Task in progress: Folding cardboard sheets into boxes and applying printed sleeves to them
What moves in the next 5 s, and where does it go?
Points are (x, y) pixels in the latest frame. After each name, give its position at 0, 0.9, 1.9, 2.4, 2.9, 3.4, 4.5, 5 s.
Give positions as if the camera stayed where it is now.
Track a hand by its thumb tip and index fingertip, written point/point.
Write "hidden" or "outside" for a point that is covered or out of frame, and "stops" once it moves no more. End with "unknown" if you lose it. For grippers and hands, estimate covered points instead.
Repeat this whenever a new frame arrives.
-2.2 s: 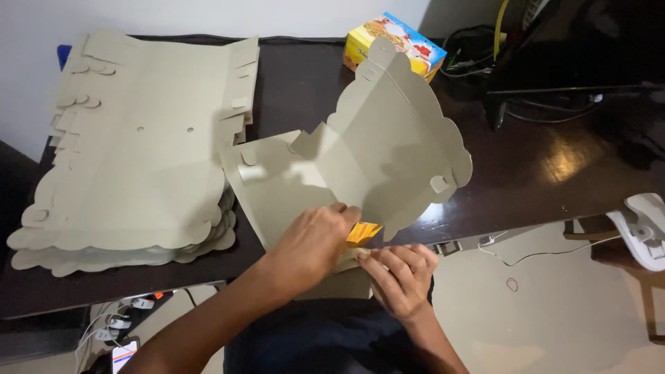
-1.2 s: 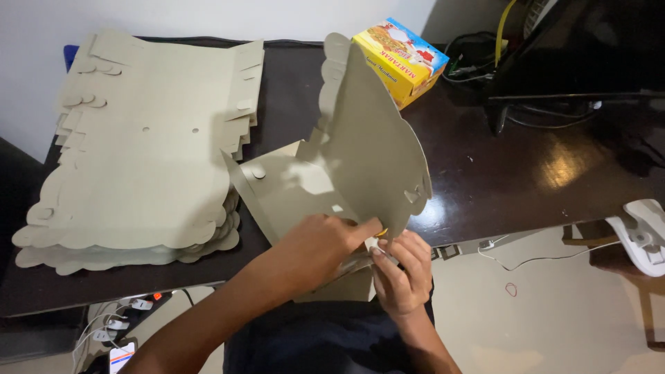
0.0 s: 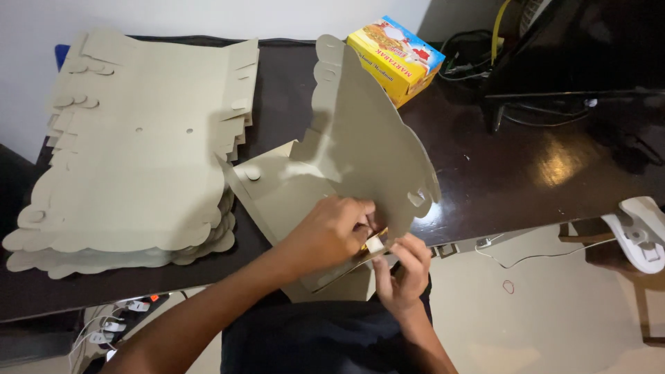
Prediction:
cardboard food box with scalloped lid, printed yellow and blue: (335, 182) (343, 183) (340, 183) (341, 181) (351, 173) (350, 158) (344, 154) (352, 156)
left hand: (366, 231)/(369, 233) (387, 260)/(369, 247) (377, 270)/(381, 252) (301, 226)/(284, 174) (305, 244)/(319, 188) (297, 240)/(300, 211) (395, 272)/(419, 211) (365, 238)/(374, 220)
right hand: (378, 256)/(394, 248) (385, 261)/(402, 249) (379, 264)/(399, 250) (311, 311)/(389, 261) (316, 291)/(399, 225) (382, 248)/(399, 186) (406, 201)/(406, 173) (415, 198)/(399, 179)

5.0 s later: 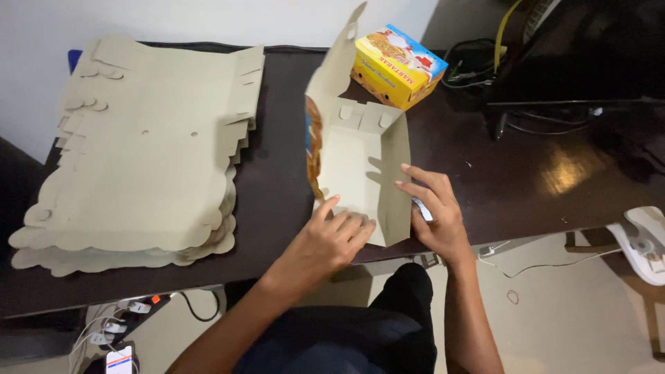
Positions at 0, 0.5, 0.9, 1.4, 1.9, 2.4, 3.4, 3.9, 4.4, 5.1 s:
cardboard food box with scalloped lid, printed yellow and blue: (351, 161) (359, 159) (365, 164) (356, 162) (359, 157) (354, 153) (361, 156) (364, 157) (361, 157) (355, 153)
left hand: (363, 243)/(372, 224) (371, 236)/(367, 238) (384, 245)/(381, 251) (405, 260)/(390, 239) (394, 205)/(414, 186) (392, 204)/(401, 191) (402, 215)/(404, 207) (402, 215)/(410, 205) (409, 220)/(409, 211) (394, 208)/(401, 188)
right hand: (413, 203)/(397, 184) (418, 213)/(411, 212) (432, 203)/(428, 207) (412, 215)/(414, 202) (412, 203)/(423, 173) (390, 239)/(395, 219) (411, 213)/(408, 222) (410, 212)/(408, 224) (406, 220)/(416, 215) (398, 220)/(407, 178)

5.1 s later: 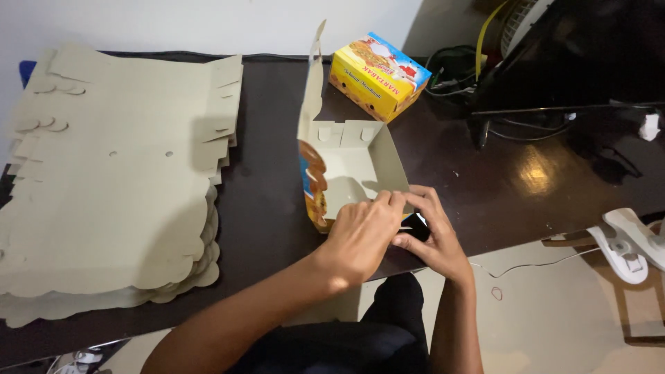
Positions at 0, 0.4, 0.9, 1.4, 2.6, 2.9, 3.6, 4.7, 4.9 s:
cardboard food box with scalloped lid, printed yellow and blue: (345, 169) (346, 170) (343, 167) (337, 170) (345, 172) (348, 175) (348, 168) (365, 170) (364, 171)
left hand: (387, 226)/(393, 205) (402, 231)/(393, 217) (401, 228)/(399, 219) (395, 227)/(404, 210) (406, 244)/(413, 243) (358, 234)/(351, 217) (376, 216)/(370, 221) (409, 216)/(400, 217) (408, 209)/(403, 211)
right hand: (392, 238)/(399, 195) (396, 232)/(404, 208) (400, 229)/(406, 210) (396, 233)/(413, 180) (408, 223)/(402, 199) (401, 224)/(405, 195) (367, 237)/(375, 237) (379, 240)/(383, 257) (379, 240)/(382, 253)

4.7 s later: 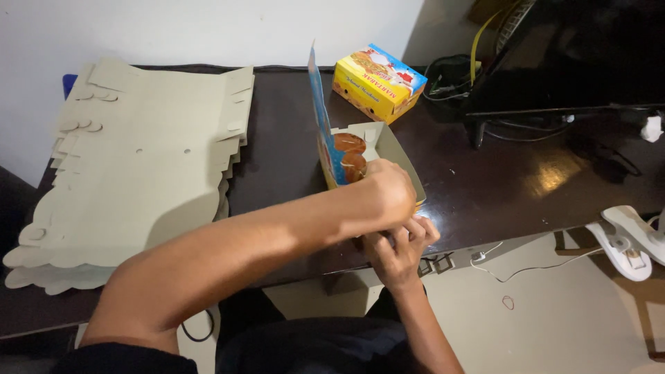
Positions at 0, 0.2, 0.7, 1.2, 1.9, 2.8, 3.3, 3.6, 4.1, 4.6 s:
cardboard food box with scalloped lid, printed yellow and blue: (359, 161) (357, 162) (360, 161) (361, 160) (359, 165) (350, 175) (335, 177) (336, 179) (334, 181) (329, 181)
left hand: (401, 206)/(394, 208) (399, 198)/(396, 201) (402, 199)/(402, 202) (413, 205)/(403, 209) (411, 210)/(407, 213) (374, 241)/(369, 236) (343, 244)/(339, 236) (340, 239)/(337, 218) (340, 234)/(342, 212) (342, 226)/(335, 212)
right hand: (370, 224)/(374, 239) (370, 224)/(372, 235) (378, 220)/(377, 231) (376, 226)/(380, 236) (383, 227)/(392, 240) (362, 246)/(380, 238) (354, 203)/(358, 211) (341, 204)/(327, 206) (337, 208)/(329, 213) (333, 215)/(329, 219)

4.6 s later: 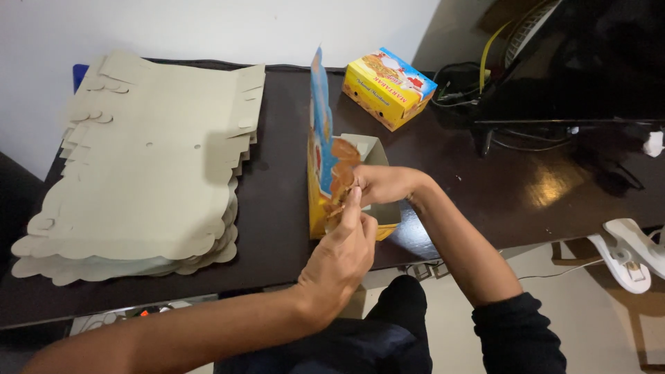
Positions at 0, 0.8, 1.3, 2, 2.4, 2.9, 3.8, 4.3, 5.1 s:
cardboard food box with scalloped lid, printed yellow and blue: (343, 182) (343, 184) (341, 185) (343, 184) (338, 176) (341, 157) (346, 167) (320, 151) (315, 139)
left hand: (356, 228)/(349, 213) (350, 234)/(344, 223) (356, 242)/(347, 230) (353, 243)/(351, 231) (360, 229)/(361, 206) (391, 204)/(391, 192) (407, 131)/(382, 133) (359, 94)/(332, 107) (373, 120)/(360, 121)
right hand: (344, 216)/(340, 219) (340, 213)/(339, 216) (344, 207)/(348, 213) (336, 209)/(336, 201) (379, 161)/(372, 153) (389, 176)/(380, 180) (384, 180)/(390, 156) (356, 128)/(372, 133) (371, 145)/(382, 148)

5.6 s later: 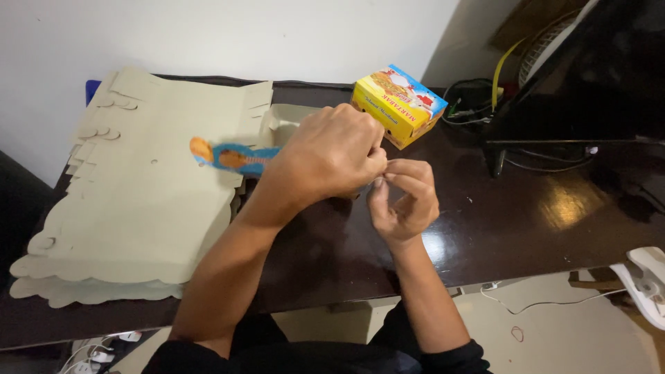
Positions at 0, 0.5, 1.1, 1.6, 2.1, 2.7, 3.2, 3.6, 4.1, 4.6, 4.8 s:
cardboard food box with scalloped lid, printed yellow and blue: (301, 158) (310, 166) (310, 167) (305, 169) (304, 170) (298, 165) (305, 167) (306, 167) (311, 167) stops
left hand: (377, 146)/(362, 157) (371, 147)/(385, 141) (371, 155)/(386, 146) (367, 165)/(379, 157) (368, 158)/(374, 163) (365, 187)/(401, 103) (372, 190)/(378, 155) (377, 184)/(378, 151) (380, 185)/(386, 155) (376, 190)/(387, 147) (390, 196)/(393, 150)
right hand: (379, 174)/(389, 178) (379, 170)/(388, 174) (382, 177)/(396, 183) (378, 172)/(391, 176) (379, 169)/(390, 172) (370, 159)/(384, 158) (371, 172)/(391, 171) (373, 168)/(394, 167) (378, 168)/(403, 162) (385, 173)/(405, 157) (389, 175)/(415, 164)

